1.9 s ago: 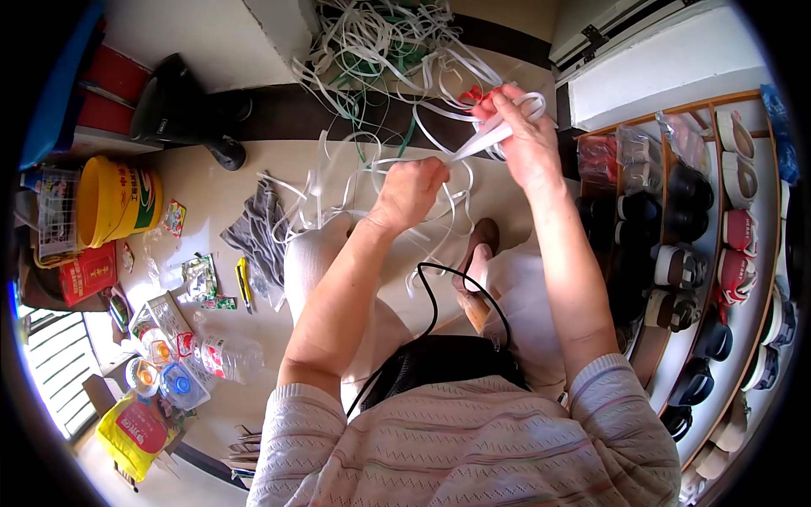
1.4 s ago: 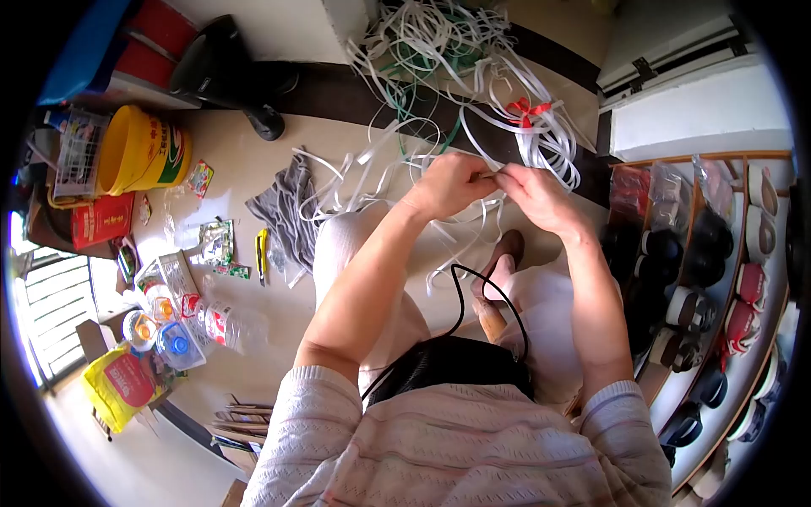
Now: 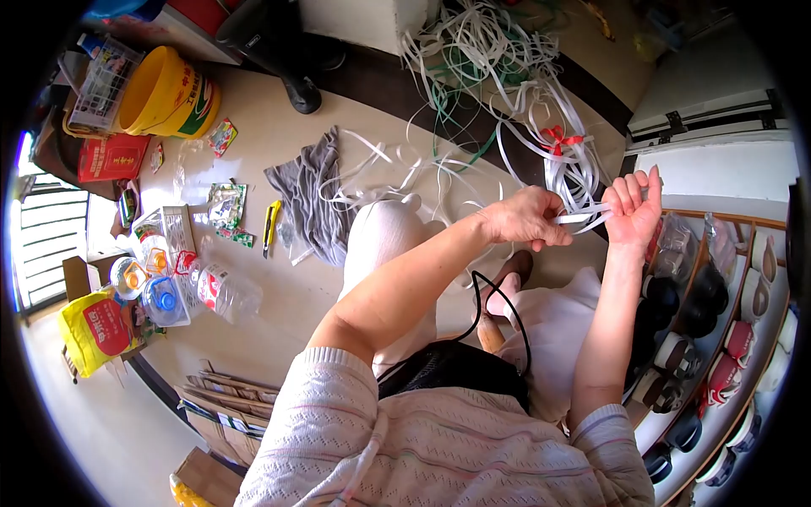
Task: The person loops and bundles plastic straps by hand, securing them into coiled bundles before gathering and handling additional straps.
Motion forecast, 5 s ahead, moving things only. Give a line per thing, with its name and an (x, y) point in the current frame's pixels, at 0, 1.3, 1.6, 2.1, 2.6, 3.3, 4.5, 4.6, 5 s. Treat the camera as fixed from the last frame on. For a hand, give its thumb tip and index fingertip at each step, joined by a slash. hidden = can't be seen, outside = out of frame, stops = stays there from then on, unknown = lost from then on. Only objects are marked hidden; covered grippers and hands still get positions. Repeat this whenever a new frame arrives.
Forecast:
white plastic strap bundle: (590, 215) (551, 169) (570, 166) (505, 147) (507, 169) (619, 168) (523, 253) (514, 254) (526, 260)
left hand: (566, 238)/(559, 232) (523, 161)/(543, 127) (567, 208)/(574, 139) (532, 126)/(511, 151) (528, 121)/(514, 153) (576, 235)/(573, 238) (503, 262)/(511, 233) (493, 265)/(501, 236) (488, 282)/(513, 205)
right hand: (655, 168)/(646, 190) (584, 169)/(573, 184) (600, 164)/(587, 163) (544, 168)/(531, 174) (500, 203)/(496, 180) (620, 162)/(606, 166) (532, 278)/(529, 288) (525, 281)/(523, 289) (514, 278)/(520, 291)

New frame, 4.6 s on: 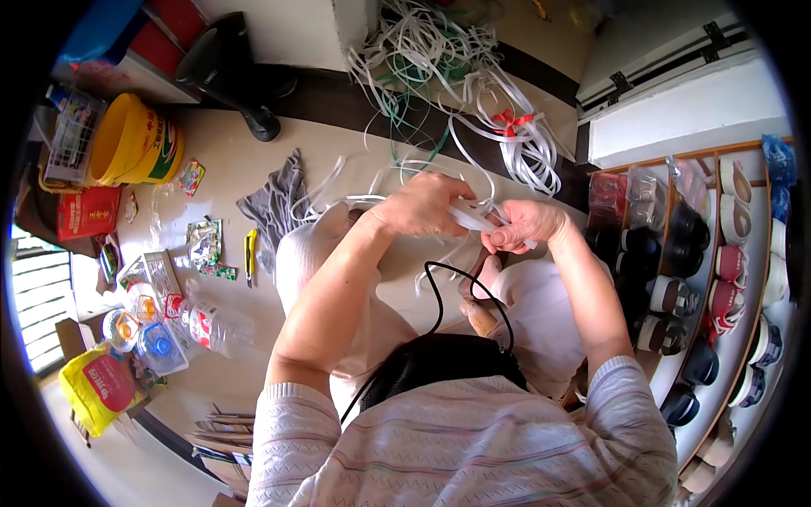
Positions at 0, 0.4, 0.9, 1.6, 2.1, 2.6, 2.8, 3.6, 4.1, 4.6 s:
white plastic strap bundle: (479, 219) (491, 223) (489, 234) (466, 160) (409, 176) (481, 142) (532, 133) (488, 239) (529, 176) (516, 159)
left hand: (461, 233)/(463, 206) (459, 247)/(467, 174) (481, 245)/(454, 247) (442, 156)/(446, 141) (411, 122)/(409, 133) (431, 126)/(456, 129) (494, 192)/(496, 201) (464, 195)/(455, 185) (492, 191)/(494, 198) (482, 207)/(487, 197)
right hand: (494, 240)/(495, 251) (484, 242)/(493, 255) (494, 254)/(493, 250) (472, 173)/(472, 191) (405, 207)/(412, 200) (471, 144)/(463, 157) (539, 105)/(528, 118) (489, 228)/(488, 245) (537, 186)/(531, 182) (533, 141)/(519, 160)

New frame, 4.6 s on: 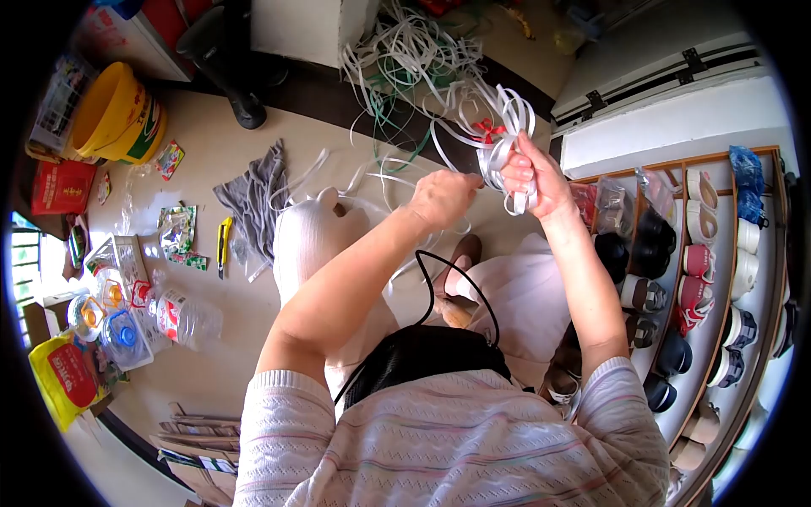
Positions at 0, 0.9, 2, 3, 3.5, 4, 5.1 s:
white plastic strap bundle: (509, 150) (518, 148) (488, 166) (489, 162) (532, 187) (488, 197) (471, 226)
left hand: (473, 194)/(477, 186) (474, 173)/(467, 175) (474, 195)/(470, 193) (486, 208)/(486, 197) (505, 183)/(496, 199) (475, 213)/(469, 205) (477, 213)/(476, 202)
right hand: (527, 133)/(515, 149) (541, 139)/(531, 151) (483, 175)/(493, 187) (502, 166)/(513, 170) (542, 206)/(524, 223) (485, 200)/(493, 203) (475, 227)/(480, 227)

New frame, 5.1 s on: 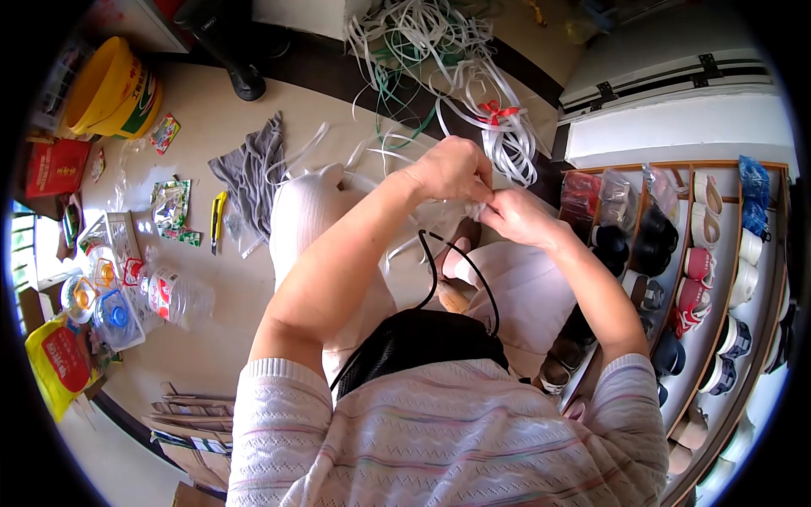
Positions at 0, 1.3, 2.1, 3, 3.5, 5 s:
white plastic strap bundle: (478, 209) (493, 115) (468, 106) (458, 104) stops
left hand: (485, 196)/(484, 185) (484, 148)/(476, 161) (462, 117)/(463, 132) (464, 117)/(455, 118) (469, 115)/(458, 130) (455, 104)/(450, 120)
right hand: (482, 211)/(486, 211) (499, 123)/(496, 128) (486, 116)/(477, 120) (467, 115)/(467, 118) stops

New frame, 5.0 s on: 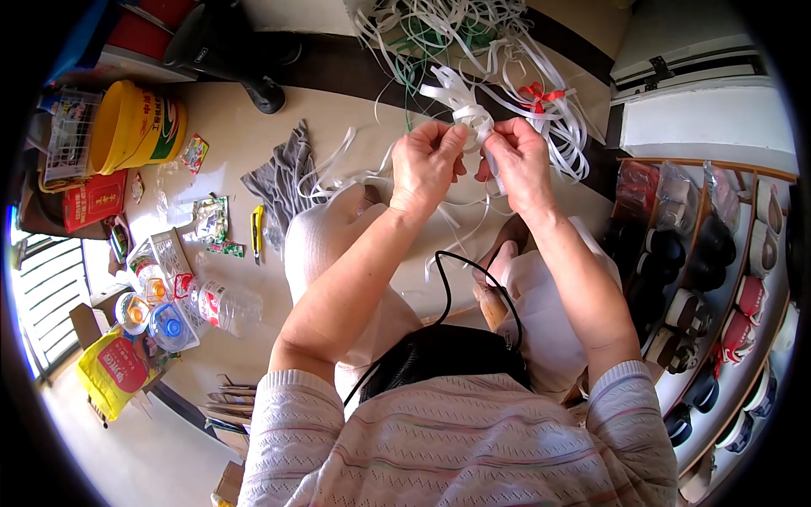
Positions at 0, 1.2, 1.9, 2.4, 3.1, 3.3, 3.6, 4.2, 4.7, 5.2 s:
left hand: (464, 128)/(461, 145) (475, 129)/(477, 139) (469, 134)/(471, 142) (468, 134)/(470, 142) (472, 137)/(473, 148) (468, 132)/(468, 145) (466, 130)/(467, 143) (459, 123)/(457, 136) (473, 123)/(451, 111) (472, 124)/(454, 107)
right hand: (484, 133)/(487, 136) (489, 127)/(494, 131) (489, 127)/(491, 131) (492, 122)/(492, 131) (488, 132)/(491, 135) (485, 131)/(490, 136) (489, 128)/(491, 134) (477, 137)/(483, 140) (488, 140)/(481, 149) (486, 144)/(478, 151)

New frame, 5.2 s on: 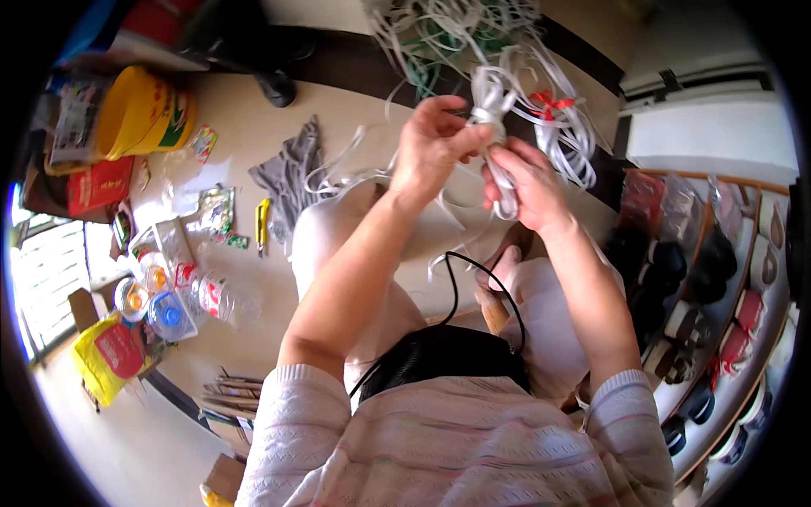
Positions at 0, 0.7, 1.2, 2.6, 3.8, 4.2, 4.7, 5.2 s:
white plastic strap bundle: (490, 129) (487, 129) (325, 99) hidden hidden hidden hidden hidden
loose white plastic strap: (488, 224) (488, 224) (488, 224) (488, 224) (518, 156) (510, 154) (500, 125) (545, 126)
left hand: (486, 126)/(468, 109) (486, 110)/(491, 111) (322, 120)/(329, 100) (346, 98)/(343, 92) (516, 147)/(516, 140) (494, 125)/(499, 99) (483, 143)/(496, 145) (516, 129)/(519, 143)
right hand: (498, 147)/(490, 153) (540, 155)/(521, 151) (615, 274)/(612, 270) (618, 273)/(615, 271) (629, 292)/(627, 290) (599, 247)/(596, 238) (570, 76)/(549, 70) (572, 118)/(577, 108)

